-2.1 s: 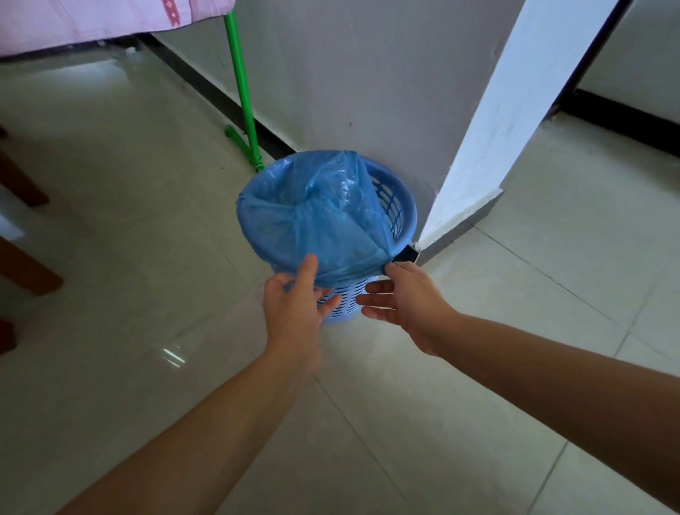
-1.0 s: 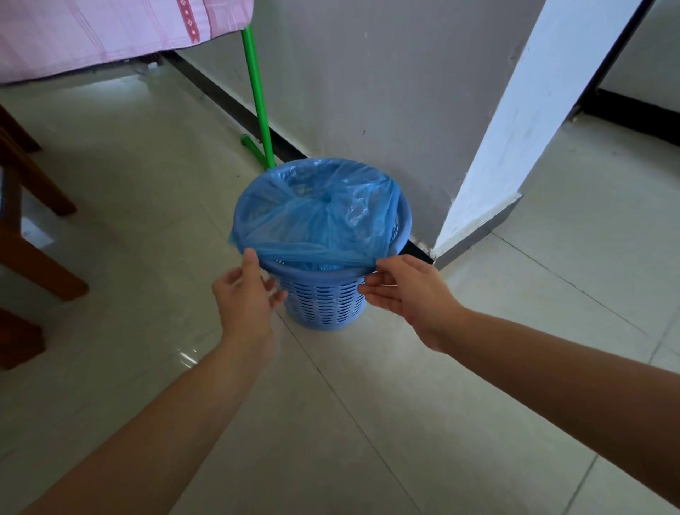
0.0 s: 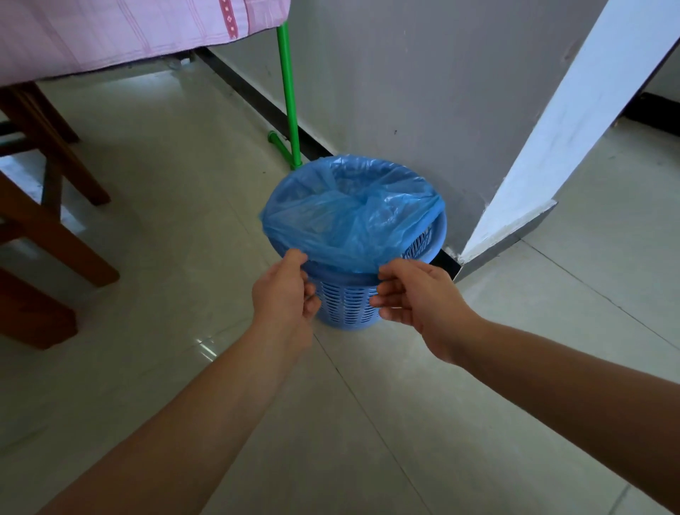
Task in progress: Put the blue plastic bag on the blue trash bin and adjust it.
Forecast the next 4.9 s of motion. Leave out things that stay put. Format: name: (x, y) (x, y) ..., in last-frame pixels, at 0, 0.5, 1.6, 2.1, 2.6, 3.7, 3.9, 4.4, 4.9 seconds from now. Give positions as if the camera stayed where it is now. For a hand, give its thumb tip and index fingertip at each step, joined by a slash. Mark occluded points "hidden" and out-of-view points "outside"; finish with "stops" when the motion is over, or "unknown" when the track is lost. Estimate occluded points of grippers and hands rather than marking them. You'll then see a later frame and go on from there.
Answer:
blue plastic trash bin: (352, 244) (348, 242) (335, 242) (334, 243) (330, 239) (330, 240) (340, 236) (341, 233) (353, 238)
blue plastic bag: (351, 216) (347, 222) (334, 217) (334, 219) (332, 219) (331, 222) (341, 219) (341, 214) (355, 217)
left hand: (310, 258)/(306, 264) (324, 286)/(331, 281) (293, 249)/(269, 249) (269, 253)/(275, 252) (349, 274)/(356, 285) (345, 286)/(348, 290) (335, 281)/(339, 285) (266, 226)/(279, 228) (299, 245)/(297, 245)
right hand: (380, 269)/(376, 276) (389, 285)/(382, 283) (399, 264)/(390, 261) (412, 236)/(415, 248) (428, 226)/(419, 235) (418, 226)/(414, 232) (407, 253)/(398, 255) (401, 250)/(394, 246) (399, 239)/(416, 243)

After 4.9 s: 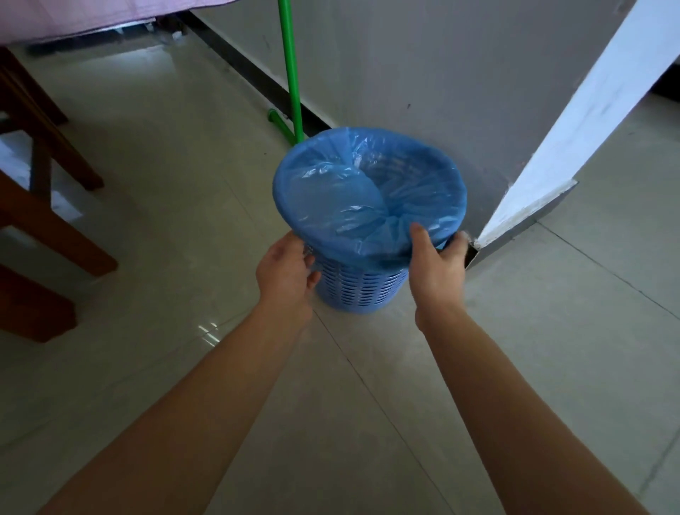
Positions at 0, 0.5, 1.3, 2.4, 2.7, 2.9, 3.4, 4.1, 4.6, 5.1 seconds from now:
blue plastic trash bin: (367, 223) (373, 230) (370, 258) (385, 244) (387, 247) (384, 253) (358, 229) stops
blue plastic bag: (370, 200) (375, 205) (374, 240) (388, 255) (388, 276) (383, 286) (382, 282) (372, 298) (350, 305) (350, 311)
left hand: (309, 231)/(306, 231) (317, 259)/(319, 257) (268, 209)/(296, 226) (285, 234)/(296, 246) (320, 221)/(325, 233) (297, 260)/(304, 262) (352, 291)/(347, 277) (331, 313)/(326, 324) (303, 321)/(307, 324) (308, 367)/(291, 378)
right hand: (419, 223)/(435, 228) (447, 234)/(444, 236) (462, 242)/(458, 239) (467, 212)/(447, 191) (434, 204)/(417, 184) (418, 209)/(405, 190) (408, 338)/(410, 325) (407, 357)/(409, 358) (381, 320)/(376, 318) (380, 326)/(372, 319)

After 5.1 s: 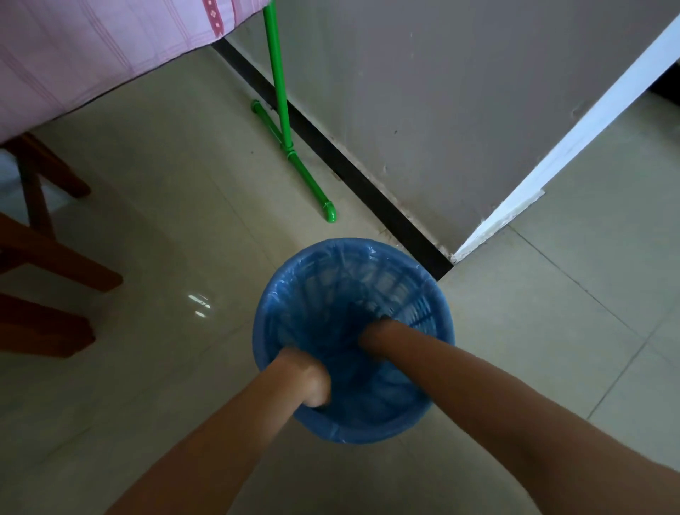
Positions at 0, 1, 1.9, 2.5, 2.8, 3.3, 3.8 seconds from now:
blue plastic trash bin: (353, 339) (353, 339) (353, 339) (350, 340) (370, 309) (394, 263) (390, 265)
blue plastic bag: (346, 336) (350, 330) (343, 337) (347, 337) (366, 307) (392, 263) (391, 263)
left hand: (315, 388)/(302, 397) (310, 349)/(313, 337) (306, 341)/(308, 314) (291, 361)/(253, 319) (301, 331)/(275, 287) (382, 298)/(308, 235) (345, 279)/(301, 248)
right hand: (371, 345)/(363, 335) (356, 369)/(353, 362) (371, 350)/(367, 327) (431, 335)/(453, 296) (442, 314)/(456, 285) (462, 266)/(485, 245) (464, 262)/(490, 243)

